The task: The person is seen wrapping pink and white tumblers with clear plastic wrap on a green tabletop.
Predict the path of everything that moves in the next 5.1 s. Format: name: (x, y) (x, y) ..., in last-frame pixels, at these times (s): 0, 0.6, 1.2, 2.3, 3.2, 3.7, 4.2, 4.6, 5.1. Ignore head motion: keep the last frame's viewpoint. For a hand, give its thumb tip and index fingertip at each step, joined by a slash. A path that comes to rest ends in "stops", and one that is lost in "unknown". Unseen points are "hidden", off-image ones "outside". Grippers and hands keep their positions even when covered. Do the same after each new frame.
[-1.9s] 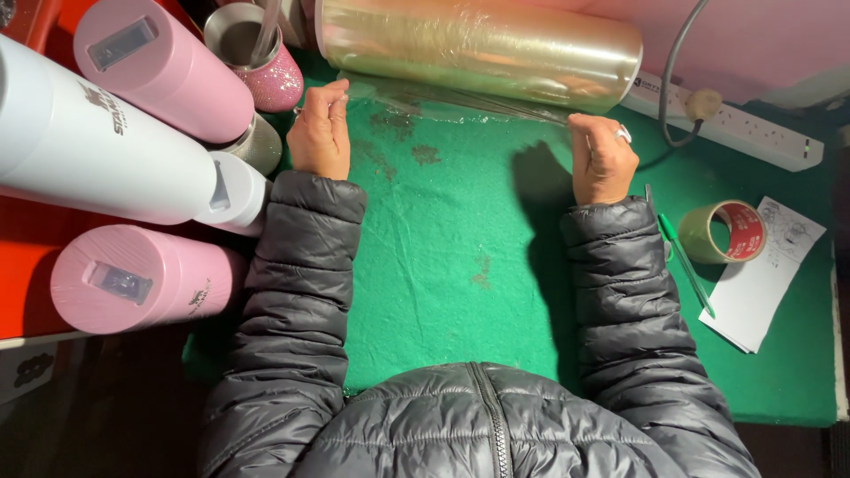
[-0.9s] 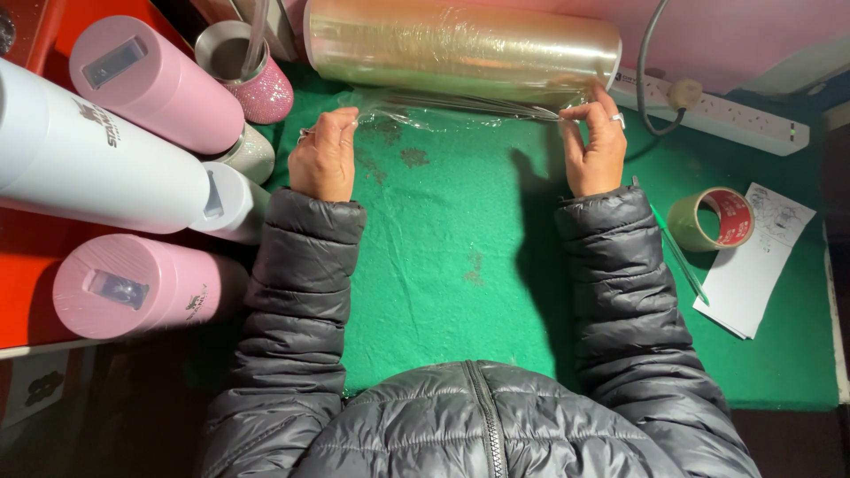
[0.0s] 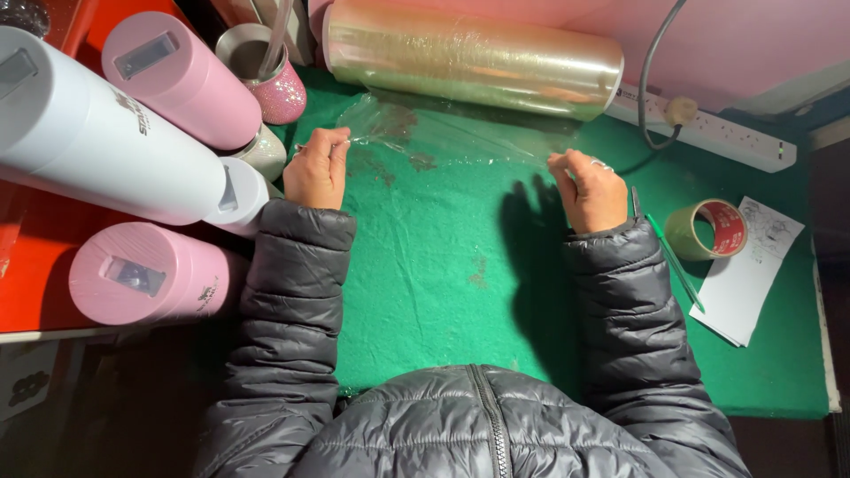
clear plastic wrap sheet: (458, 133) (452, 152) (464, 152) (460, 148) (461, 148) (461, 151) (458, 153) stops
left hand: (344, 141)/(338, 137) (364, 158)/(348, 167) (363, 82)/(346, 100) (332, 71)/(318, 72) (332, 90)/(320, 65) (336, 112)/(300, 76) (347, 131)/(327, 119) (376, 163)/(353, 129) (360, 148)/(348, 136)
right hand: (555, 165)/(559, 165) (529, 192)/(537, 193) (533, 197)/(535, 197) stops

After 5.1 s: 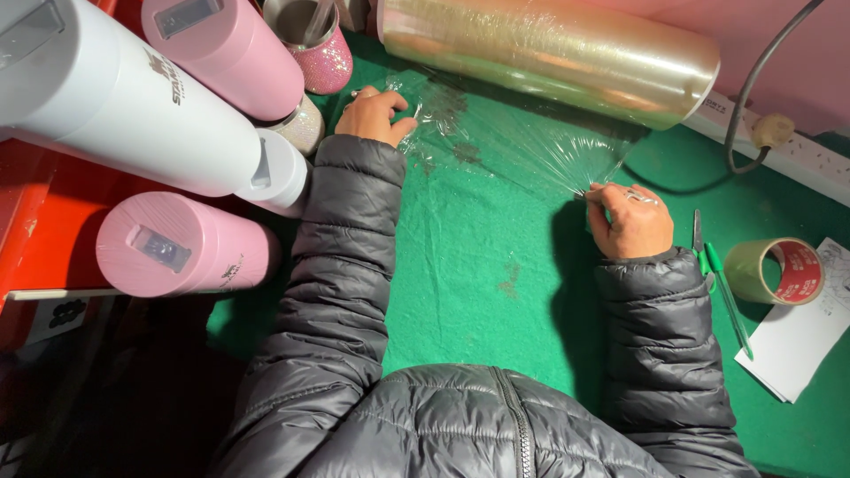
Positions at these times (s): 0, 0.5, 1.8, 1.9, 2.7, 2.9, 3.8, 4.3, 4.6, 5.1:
clear plastic wrap sheet: (511, 135) (510, 136) (507, 135) (507, 135) (511, 136) (509, 135) (515, 130) (523, 128) (527, 133) (527, 147)
left hand: (411, 122)/(400, 109) (407, 111)/(396, 103) (400, 98)/(391, 90) (399, 93)/(387, 83) (401, 80)/(398, 79) (400, 81)/(395, 81) (398, 75)/(393, 72) (396, 78)/(393, 74) (396, 83)/(392, 80) (392, 97)/(385, 96)
right hand: (591, 202)/(593, 197) (590, 204)/(592, 197) (591, 201)/(594, 198) (591, 202)/(593, 198) (593, 199)/(596, 198) (601, 195)/(598, 188) (632, 186)/(624, 175) (643, 185)/(636, 173) (648, 191)/(640, 180) (638, 226)/(627, 212)

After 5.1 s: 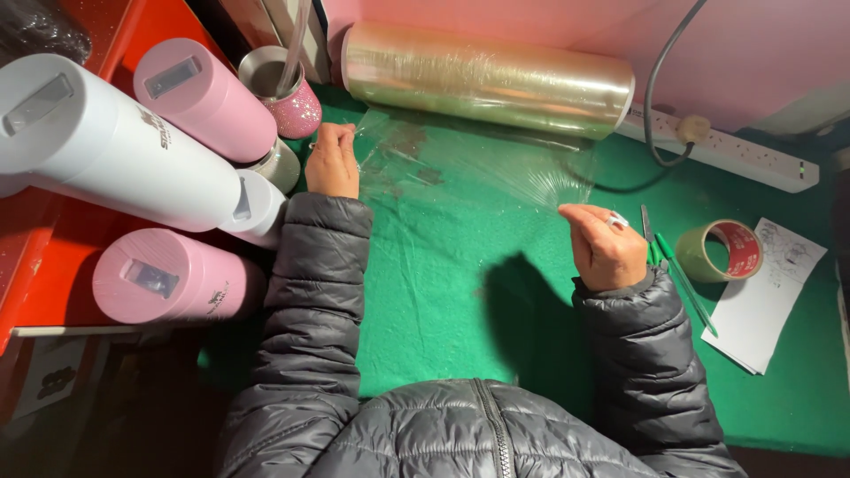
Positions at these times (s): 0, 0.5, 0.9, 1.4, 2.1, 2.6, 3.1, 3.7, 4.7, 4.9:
clear plastic wrap sheet: (474, 162) (469, 185) (460, 190) (461, 191) (462, 189) (462, 190) (463, 189) (464, 190) (471, 189) (471, 188)
left hand: (351, 133)/(345, 132) (362, 175)/(350, 177) (338, 186)/(330, 188) (358, 135)/(347, 136) (343, 114)/(337, 117) (353, 134)/(350, 137) (368, 115)/(358, 121) (350, 122)/(344, 126) (367, 114)/(371, 124) (369, 115)/(372, 126)
right hand: (578, 219)/(566, 207) (558, 247)/(552, 237) (542, 266)/(531, 255) (541, 266)/(531, 255) (540, 267)/(530, 254) (541, 266)/(531, 253) stops

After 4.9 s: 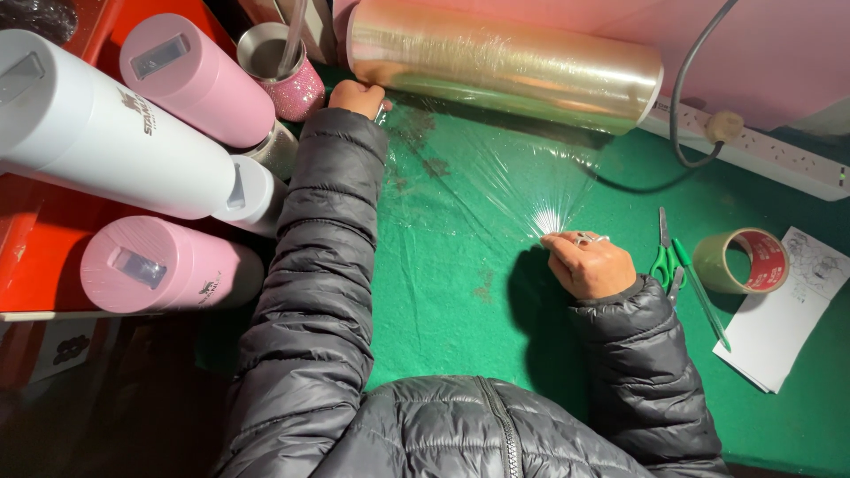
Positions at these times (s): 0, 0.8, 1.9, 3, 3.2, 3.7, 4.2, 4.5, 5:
clear plastic wrap sheet: (481, 170) (482, 172) (484, 200) (452, 232) (451, 235) (453, 231) (443, 237) (439, 238) (445, 232)
large roll of plastic wrap: (505, 64) (505, 64) (499, 70) (469, 98) stops
left hand: (377, 89)/(381, 101) (377, 95)/(377, 102) (361, 115)/(358, 114) (352, 227)/(328, 198) (333, 245)/(317, 218) (356, 249)/(335, 205) (309, 285)/(307, 269) (306, 313)/(306, 308) (304, 322)/(301, 319)
right hand: (556, 254)/(546, 241) (558, 251)/(552, 239) (559, 293)/(556, 285) (531, 365)/(526, 354) (534, 365)/(524, 352) (534, 362)/(523, 350) (532, 364)/(522, 349) (533, 361)/(513, 343) (533, 367)/(517, 350)

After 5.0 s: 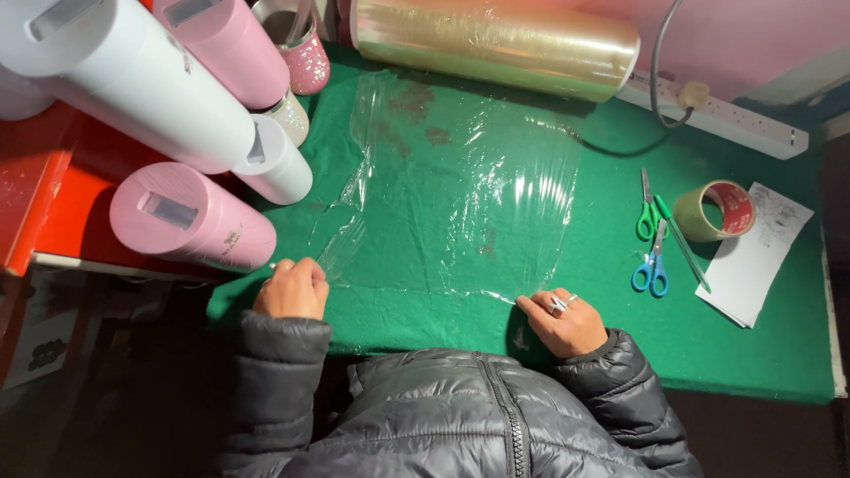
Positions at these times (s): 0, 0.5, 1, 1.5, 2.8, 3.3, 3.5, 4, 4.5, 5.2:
tall white tumbler: (135, 77) (135, 77) (135, 77) (135, 77) (135, 77) (186, 100) (180, 96) (274, 108) (461, 212) (466, 245)
left hand: (322, 281)/(319, 278) (464, 272)/(435, 216) (421, 293)/(385, 230) (423, 302)/(389, 236) (128, 113)/(74, 100) (175, 77)/(111, 58) (184, 85)/(94, 54) (346, 169)/(152, 72) (463, 238)/(413, 159) (463, 223)/(443, 177)
right hand: (536, 315)/(521, 300) (545, 323)/(524, 299) (543, 330)/(524, 309) (481, 281)/(468, 215) (444, 343)/(409, 286) (444, 344)/(410, 288) (444, 343)/(410, 288) (456, 314)/(437, 244) (457, 288)/(489, 193) (485, 291)/(449, 232)

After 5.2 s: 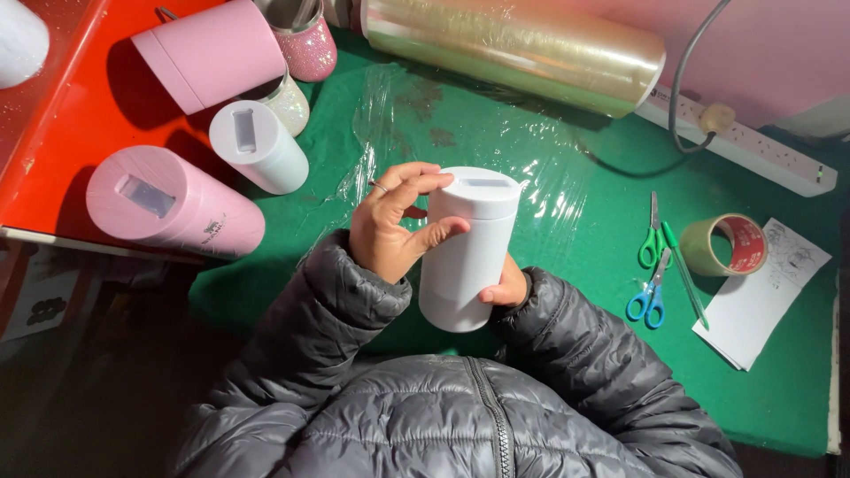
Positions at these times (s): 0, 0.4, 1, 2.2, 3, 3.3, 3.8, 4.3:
tall white tumbler: (467, 248) (467, 254) (464, 258) (460, 258) (507, 234) (656, 181) (693, 193) (705, 211)
left hand: (464, 230)/(447, 178) (472, 227)/(445, 192) (452, 200)/(440, 199) (434, 216)/(439, 206) (440, 259)/(442, 210) (435, 285)/(435, 229) (437, 288)/(437, 232) (435, 308)/(429, 243)
right hand: (483, 297)/(451, 231) (487, 304)/(448, 243) (485, 305)/(446, 241) (478, 306)/(445, 235) (526, 279)/(486, 222) (585, 230)/(618, 181) (623, 223)/(701, 191) (540, 286)/(561, 243)

